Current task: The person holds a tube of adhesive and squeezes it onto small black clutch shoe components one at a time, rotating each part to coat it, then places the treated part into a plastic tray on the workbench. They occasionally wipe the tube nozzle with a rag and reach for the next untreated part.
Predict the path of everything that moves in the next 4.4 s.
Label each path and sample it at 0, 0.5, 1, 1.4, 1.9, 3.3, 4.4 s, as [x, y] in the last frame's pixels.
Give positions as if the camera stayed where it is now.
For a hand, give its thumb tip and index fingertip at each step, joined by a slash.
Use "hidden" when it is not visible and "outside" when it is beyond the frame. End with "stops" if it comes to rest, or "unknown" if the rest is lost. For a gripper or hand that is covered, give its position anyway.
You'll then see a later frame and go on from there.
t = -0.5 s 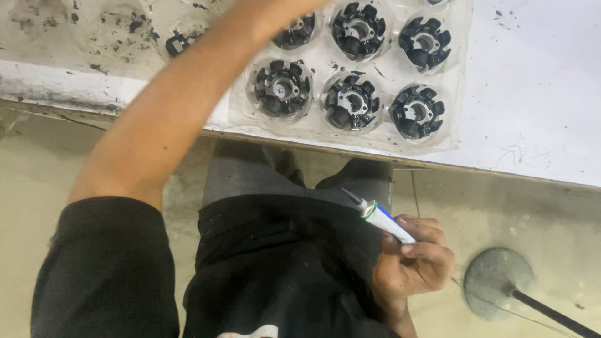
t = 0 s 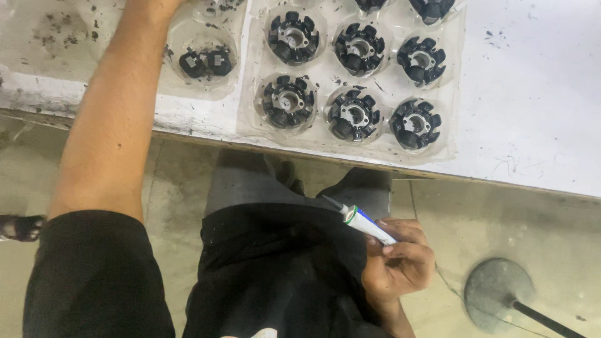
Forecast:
white and blue adhesive tube: [364, 223] [374, 222] [351, 216] [350, 216] [350, 218] [357, 223] [386, 239]
small black clutch shoe: hidden hidden [277, 161] [294, 177] [299, 180] [315, 198] [313, 189]
right hand: [371, 231]/[393, 246] [378, 234]/[403, 247] [359, 222]/[383, 241] [360, 218]/[378, 240] [366, 220]/[370, 248] [365, 227]/[375, 252] [393, 241]/[415, 267]

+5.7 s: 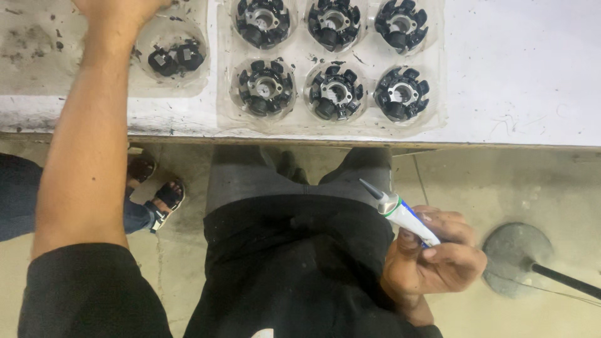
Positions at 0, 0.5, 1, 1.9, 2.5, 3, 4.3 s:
white and blue adhesive tube: [405, 217] [391, 198] [388, 199] [327, 174] [330, 179] [328, 176] [341, 179]
small black clutch shoe: hidden hidden outside [260, 133] [270, 138] [270, 136] [286, 150]
right hand: [409, 225]/[437, 246] [397, 204]/[420, 226] [388, 201]/[417, 221] [339, 178]/[354, 188] [343, 183]/[351, 201] [343, 176]/[347, 198] [336, 179]/[362, 197]

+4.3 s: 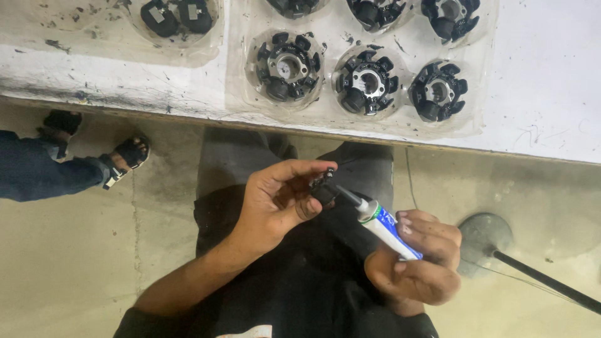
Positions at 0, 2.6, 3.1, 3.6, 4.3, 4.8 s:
white and blue adhesive tube: [385, 228] [394, 217] [344, 189] [379, 235] [384, 245] [382, 235]
small black clutch shoe: hidden hidden [249, 115] [292, 175] [329, 201] [328, 192]
right hand: [380, 230]/[408, 254] [395, 224]/[419, 247] [349, 202]/[375, 215] [386, 243]/[416, 262] [396, 248]/[410, 279] [398, 239]/[404, 269]

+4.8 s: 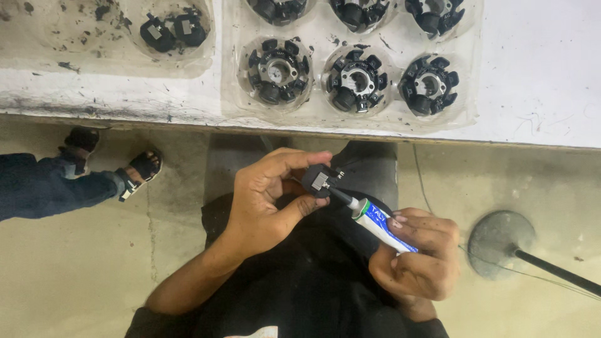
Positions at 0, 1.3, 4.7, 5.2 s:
white and blue adhesive tube: [377, 223] [382, 216] [257, 161] [207, 152]
left hand: [320, 200]/[326, 157] [322, 201]/[332, 169] unknown
right hand: [394, 226]/[400, 255] [395, 220]/[403, 245] [261, 163]/[279, 175] [213, 158]/[239, 165]

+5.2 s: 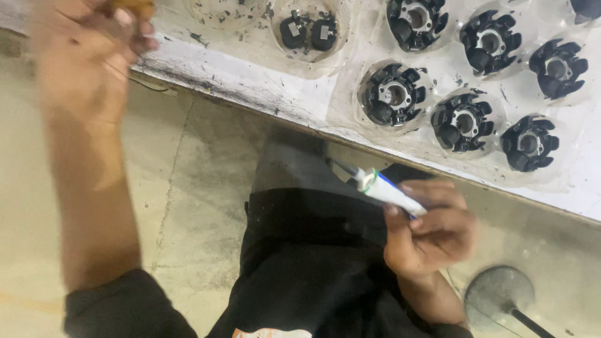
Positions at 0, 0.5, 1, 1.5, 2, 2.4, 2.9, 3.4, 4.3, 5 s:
white and blue adhesive tube: [385, 192] [264, 121] [239, 146] [242, 160] [228, 165] [241, 182] [263, 173] [263, 176] [263, 181] [290, 212]
stained orange rag: [134, 8] [158, 75] [139, 81] [135, 77] [136, 78] [149, 102] [167, 122] [172, 123] [181, 136] [204, 143]
left hand: [130, 18]/[119, 2] [222, 133]/[204, 108] [202, 142]/[196, 125] [210, 154]/[201, 131] [192, 155]/[181, 139] [201, 182]/[197, 160] [240, 188]/[223, 177] [242, 186]/[228, 179] [257, 193]/[245, 191] [272, 206]/[265, 192]
right hand: [391, 199]/[421, 215] [273, 131]/[296, 127] [245, 153]/[269, 138] [244, 168]/[266, 149] [278, 186]/[283, 150] [286, 203]/[289, 176] [286, 179]/[285, 167] [291, 178]/[291, 169] [284, 179]/[273, 179] [296, 238]/[298, 226]

